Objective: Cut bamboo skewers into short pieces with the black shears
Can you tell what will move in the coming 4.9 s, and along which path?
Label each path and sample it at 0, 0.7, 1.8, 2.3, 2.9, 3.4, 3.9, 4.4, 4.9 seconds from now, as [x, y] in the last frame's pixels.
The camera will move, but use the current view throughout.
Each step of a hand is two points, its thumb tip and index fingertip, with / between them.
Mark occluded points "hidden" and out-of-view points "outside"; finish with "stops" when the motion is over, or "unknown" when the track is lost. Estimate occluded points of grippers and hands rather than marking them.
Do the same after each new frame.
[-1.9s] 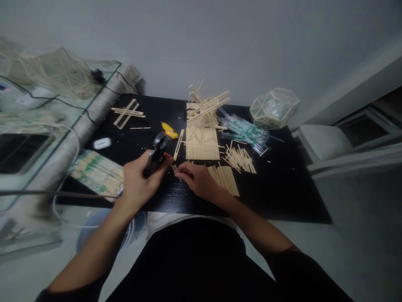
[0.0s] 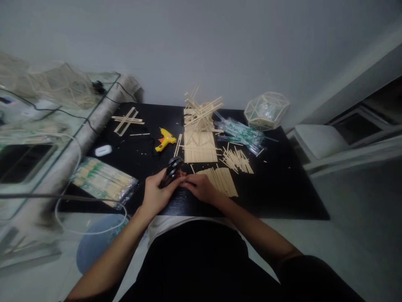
black shears: [171, 171] [159, 174] [171, 178] [170, 179] [149, 179] [162, 187] [177, 184] [183, 187] [185, 186]
long bamboo skewer: hidden hidden hidden hidden [161, 173] [175, 183] [191, 183] [197, 185] [199, 186]
short bamboo piece: hidden [180, 171] [177, 171] [177, 170] [180, 171] [177, 171] [188, 169] stops
left hand: [183, 178]/[180, 178] [165, 179]/[165, 174] [163, 188]/[162, 177] [150, 188]/[156, 185] [151, 185]/[145, 189] [162, 188]/[157, 200] [179, 187]/[177, 190] [186, 186]/[180, 196] [187, 186]/[180, 196]
right hand: [181, 184]/[177, 183] [181, 184]/[177, 184] [180, 184]/[178, 184] [180, 184]/[179, 187] [185, 181]/[181, 176] [183, 175]/[184, 175] [189, 179]/[189, 187] [196, 181]/[196, 191] [197, 181]/[197, 190]

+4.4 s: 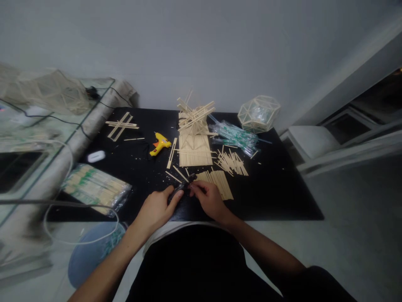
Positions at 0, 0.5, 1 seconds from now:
long bamboo skewer: [191, 189] [193, 190] [199, 197]

